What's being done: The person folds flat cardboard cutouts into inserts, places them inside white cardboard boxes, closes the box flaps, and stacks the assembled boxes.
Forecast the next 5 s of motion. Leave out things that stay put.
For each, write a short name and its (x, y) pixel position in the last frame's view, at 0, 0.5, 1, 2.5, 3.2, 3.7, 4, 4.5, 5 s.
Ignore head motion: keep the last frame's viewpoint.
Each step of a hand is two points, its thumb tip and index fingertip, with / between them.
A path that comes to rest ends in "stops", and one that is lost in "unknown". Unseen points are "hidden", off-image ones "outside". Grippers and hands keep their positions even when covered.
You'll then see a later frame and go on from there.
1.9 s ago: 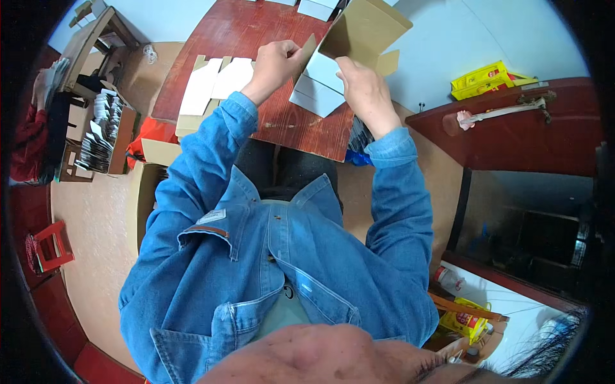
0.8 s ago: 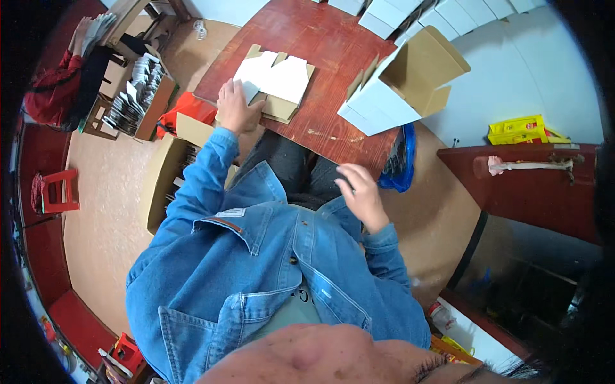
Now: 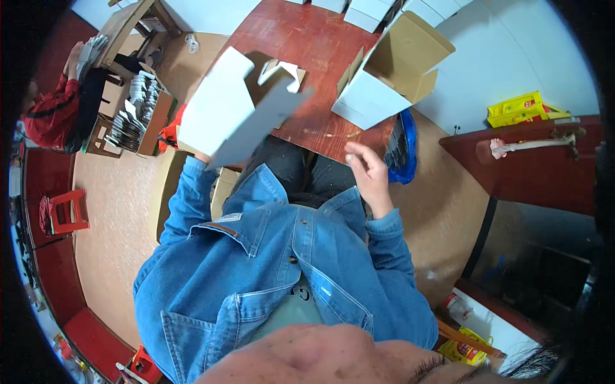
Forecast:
white cardboard box: (240, 108) (303, 150) (306, 142) (294, 164) (290, 172) (294, 176) (290, 174) (291, 164) (296, 162)
left hand: (218, 113)/(217, 101) (248, 133)/(252, 124) (311, 163)/(306, 140) (283, 163)/(284, 141) (289, 196)/(288, 165) (288, 198)/(285, 159) (286, 195)/(277, 150) (279, 128)/(263, 112) (263, 117)/(263, 118)
right hand: (349, 161)/(347, 148) (343, 156)/(337, 152) (341, 144)/(335, 146) (309, 166)/(312, 145) (308, 172)/(307, 154) (304, 175)/(305, 154) (305, 173)/(307, 152) (338, 138)/(324, 141) (330, 142)/(321, 153)

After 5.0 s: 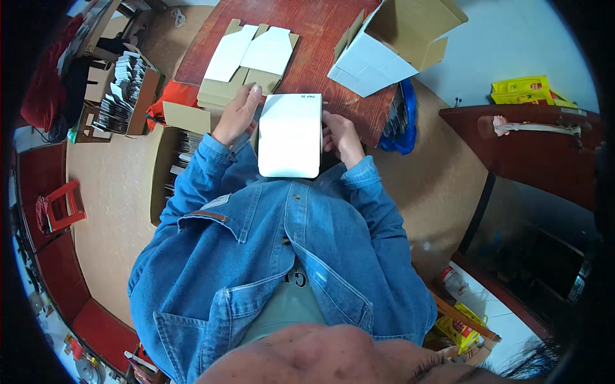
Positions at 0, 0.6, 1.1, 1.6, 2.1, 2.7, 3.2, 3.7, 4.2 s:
white cardboard box: (290, 132) (292, 111) (291, 110) (291, 118) (297, 131) (280, 115) (470, 33) (445, 11) (432, 17)
left hand: (254, 85)/(255, 86) (268, 116)/(263, 81) (269, 97)/(266, 86) (269, 98)/(268, 102) (272, 111)/(269, 114) (245, 99)/(251, 105) (278, 46)/(281, 43) (363, 15)/(356, 17) (360, 18)/(356, 22)
right hand: (327, 110)/(318, 122) (327, 113)/(315, 123) (313, 122)/(319, 111) (296, 129)/(289, 119) (293, 136)/(295, 136) (293, 153)/(294, 152) (453, 80)/(457, 69) (437, 46)/(436, 32) (419, 42)/(417, 35)

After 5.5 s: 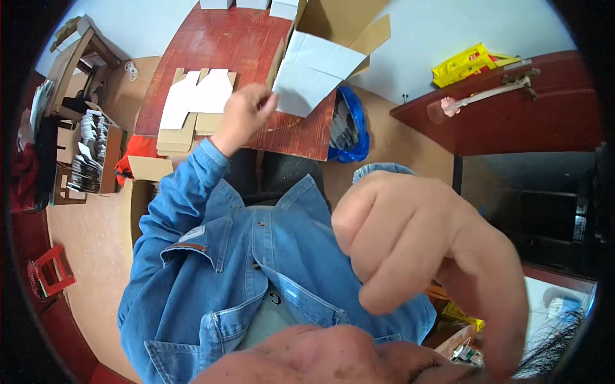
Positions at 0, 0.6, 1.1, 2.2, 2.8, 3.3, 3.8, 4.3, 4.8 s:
white cardboard box: (196, 103) (196, 103) (192, 98) (223, 142) (222, 143) (226, 141) (230, 147) (226, 156) (230, 154)
left hand: (272, 98)/(268, 99) (217, 131)/(215, 122) (175, 121)/(164, 115) (176, 138)/(175, 125) (235, 159)/(231, 136) (229, 141)/(224, 127) (252, 181)/(253, 154) (249, 184)/(249, 154) (249, 184)/(243, 140)
right hand: (478, 325)/(466, 346) (470, 344)/(443, 358) (373, 235)/(347, 234) (269, 140)/(269, 130) (274, 123)/(271, 120) (267, 119)/(264, 118) (266, 129)/(263, 126) (262, 141)/(255, 130) (258, 146)/(254, 131)

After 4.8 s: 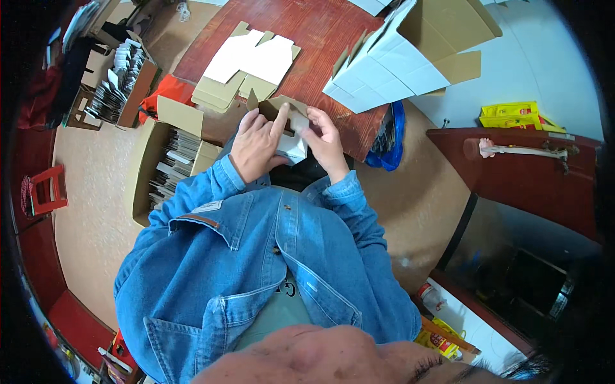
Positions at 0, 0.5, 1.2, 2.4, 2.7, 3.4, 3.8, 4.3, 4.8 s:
white cardboard box: (283, 131) (284, 140) (286, 153) (287, 157) (284, 153) (279, 119) (273, 124) (282, 124) (293, 115)
left hand: (281, 162)/(288, 116) (284, 164)/(269, 110) (277, 182)/(282, 126) (275, 184)/(269, 122) (273, 175)/(265, 119) (240, 103)/(246, 108) (233, 105)/(246, 108) (266, 108)/(265, 96) (272, 121)/(271, 109)
right hand: (302, 127)/(302, 110) (306, 125)/(305, 117) (326, 126)/(308, 122) (294, 157)/(298, 131) (300, 148)/(300, 126) (316, 131)/(303, 137) (296, 143)/(303, 123) (309, 135)/(314, 118) (315, 133)/(322, 120)

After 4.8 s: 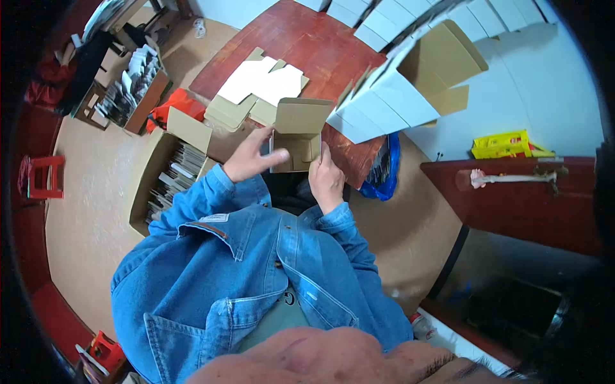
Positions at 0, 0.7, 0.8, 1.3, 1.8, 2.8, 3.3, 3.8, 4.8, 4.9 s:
white cardboard box: (297, 141) (289, 137) (292, 135) (288, 136) (460, 41) (449, 64) stops
left hand: (278, 145)/(277, 133) (258, 137)/(259, 139) (257, 132)/(259, 137) (247, 129)/(251, 130) (247, 72)/(254, 71) (392, 53)/(384, 57) (395, 54)/(386, 59) (395, 69)/(387, 50) (388, 102)/(397, 48) (388, 103)/(395, 48)
right hand: (316, 160)/(323, 149) (324, 154)/(319, 151) (325, 157)/(321, 152) (289, 174)/(293, 160) (457, 103)/(465, 92) (456, 97)/(458, 93) (454, 94)/(456, 89) (459, 96)/(460, 90) stops

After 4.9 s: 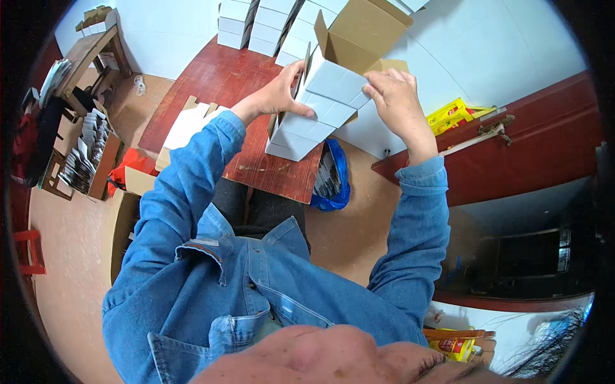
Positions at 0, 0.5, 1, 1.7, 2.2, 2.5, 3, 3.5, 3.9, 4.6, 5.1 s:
white cardboard box: (350, 63) (348, 65) (351, 87) (351, 87) (351, 87) (351, 87) (351, 87) (351, 87) (351, 87) (351, 87) hidden
left hand: (310, 115)/(308, 64) (309, 116)/(309, 61) (227, 120)/(225, 84) (201, 177)/(200, 166) (205, 183)/(208, 172) (209, 186)/(213, 174) (212, 192)/(216, 181) (217, 199)/(221, 188) (219, 201)/(224, 190) (218, 205)/(224, 195) (222, 205)/(227, 194)
right hand: (368, 87)/(366, 82) (360, 88)/(363, 70) (451, 251)/(362, 261) (425, 286)/(342, 332) (430, 295)/(326, 307) (429, 296)/(347, 325) (433, 306)/(347, 334) (431, 301)/(341, 320) (420, 324)/(337, 350) (423, 348)/(375, 381) (408, 304)/(356, 313)

